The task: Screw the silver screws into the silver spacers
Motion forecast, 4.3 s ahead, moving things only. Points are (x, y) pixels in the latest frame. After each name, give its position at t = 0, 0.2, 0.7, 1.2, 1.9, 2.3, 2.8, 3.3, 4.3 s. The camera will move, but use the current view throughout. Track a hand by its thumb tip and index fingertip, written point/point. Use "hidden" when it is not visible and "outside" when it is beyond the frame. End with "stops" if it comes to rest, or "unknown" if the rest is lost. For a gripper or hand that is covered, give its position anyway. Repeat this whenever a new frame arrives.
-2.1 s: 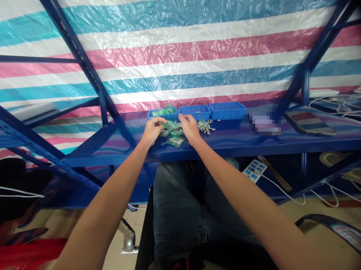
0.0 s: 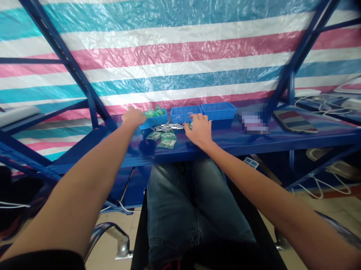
green plastic bag of metal parts: (167, 143) (167, 143) (159, 134) (155, 136) (160, 131) (158, 131) (157, 133) (158, 134) hidden
left hand: (147, 118)/(142, 112) (148, 121)/(143, 114) (154, 127)/(158, 136) (154, 137)/(151, 134) (158, 134)/(158, 133) (158, 135)/(158, 134) (157, 134)/(157, 135) (156, 135)/(158, 135) (142, 113)/(142, 109)
right hand: (185, 125)/(188, 120) (193, 126)/(197, 126) (167, 131)/(161, 131) (156, 130)/(157, 133) (163, 133)/(163, 131) (161, 134)/(159, 132) (162, 134)/(158, 133) (158, 135)/(157, 134) (154, 144)/(155, 144)

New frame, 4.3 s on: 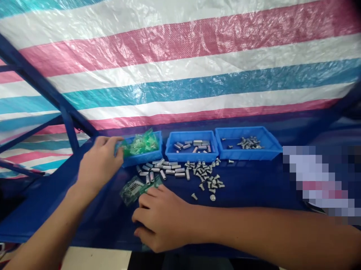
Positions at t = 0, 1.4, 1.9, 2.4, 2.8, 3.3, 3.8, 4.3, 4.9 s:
silver spacer: hidden hidden hidden hidden (187, 153) (183, 154) (183, 147) hidden hidden
left hand: (124, 151)/(125, 142) (228, 179)/(230, 182) (214, 182)/(216, 184) (207, 162)/(214, 162) (185, 148)/(187, 155) (179, 146)/(179, 163) (182, 153)/(191, 165) (179, 151)/(191, 154) (182, 155)/(192, 158)

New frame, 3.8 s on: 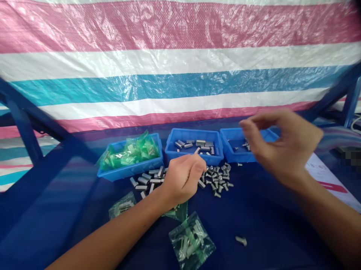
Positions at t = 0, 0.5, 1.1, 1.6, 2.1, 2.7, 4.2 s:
silver spacer: (197, 152) hidden hidden (202, 165) (203, 157) (205, 156) (203, 163)
silver screw: hidden hidden hidden (208, 165) (210, 159) (213, 156) hidden
left hand: (200, 161)/(205, 174) (194, 158)/(203, 160) (199, 164)/(207, 165) (201, 167)/(206, 153) (198, 152)/(199, 158) (202, 161)/(203, 155) (204, 165)/(199, 151)
right hand: (241, 125)/(245, 126) (203, 190)/(203, 187) (202, 190)/(194, 185) (208, 170)/(205, 167) (207, 165)/(208, 161) (213, 159)/(209, 156) (210, 166)/(200, 165)

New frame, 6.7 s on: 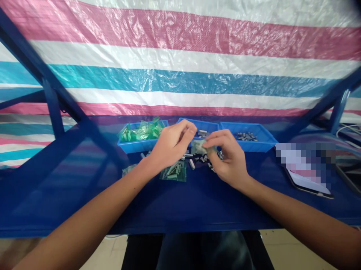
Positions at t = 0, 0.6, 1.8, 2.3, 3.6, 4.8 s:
green plastic bag of metal parts: (199, 148) (194, 138) (155, 128) hidden hidden hidden
green plastic bag of metal parts: (174, 172) (174, 172) (174, 172) (174, 172) (198, 136) (155, 129)
left hand: (194, 130)/(196, 134) (195, 134)/(194, 130) (158, 128)/(160, 131) (161, 126)/(165, 120) (192, 136)/(191, 126) (157, 129)/(161, 128)
right hand: (206, 149)/(205, 148) (198, 147)/(200, 139) (163, 135)/(163, 136) (172, 139)/(170, 137) (210, 127)/(202, 123) (164, 128)/(163, 128)

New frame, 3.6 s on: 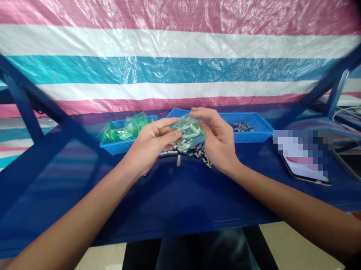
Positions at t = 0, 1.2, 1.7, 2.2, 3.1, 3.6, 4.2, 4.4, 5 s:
green plastic bag of metal parts: (187, 133) (142, 126) (140, 131) (145, 127) hidden hidden hidden hidden hidden
left hand: (181, 133)/(180, 121) (144, 127)/(149, 125) (133, 125)/(141, 122) (140, 123)/(145, 123) (186, 143)/(195, 140) (181, 142)/(189, 140) (202, 152)/(204, 146) (209, 156)/(208, 149) (197, 151)/(200, 152)
right hand: (200, 121)/(192, 117) (152, 125)/(150, 125) (144, 132)/(142, 131) (151, 136)/(150, 139) (206, 163)/(201, 160) (202, 156)/(194, 151) (208, 137)/(206, 136) (207, 142)/(207, 138) (202, 152)/(200, 151)

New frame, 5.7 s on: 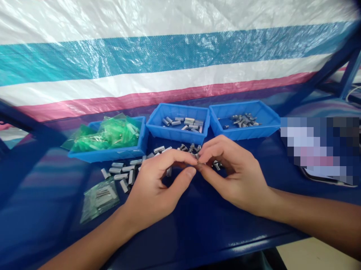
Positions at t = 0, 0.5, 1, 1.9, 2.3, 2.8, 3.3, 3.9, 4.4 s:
silver spacer: (198, 163) (240, 103) hidden hidden hidden hidden hidden hidden hidden
silver spacer: hidden hidden hidden hidden (184, 160) (191, 164) (189, 168) (197, 152) hidden
silver screw: hidden hidden hidden hidden (210, 160) (194, 167) (195, 163) (205, 152) hidden
left hand: (191, 169)/(199, 168) (184, 163)/(190, 161) (182, 163)/(182, 155) (171, 162)/(170, 156) (182, 166)/(186, 148) (186, 172)/(194, 152) (196, 169)/(192, 167) (184, 163)/(190, 150) (182, 165)/(180, 164)
right hand: (201, 164)/(202, 168) (235, 115)/(235, 108) (207, 136)/(204, 136) (204, 153)/(204, 153) (211, 163)/(219, 161) (195, 169)/(193, 163) (195, 169)/(198, 169) (200, 156)/(197, 153) (200, 153)/(195, 147)

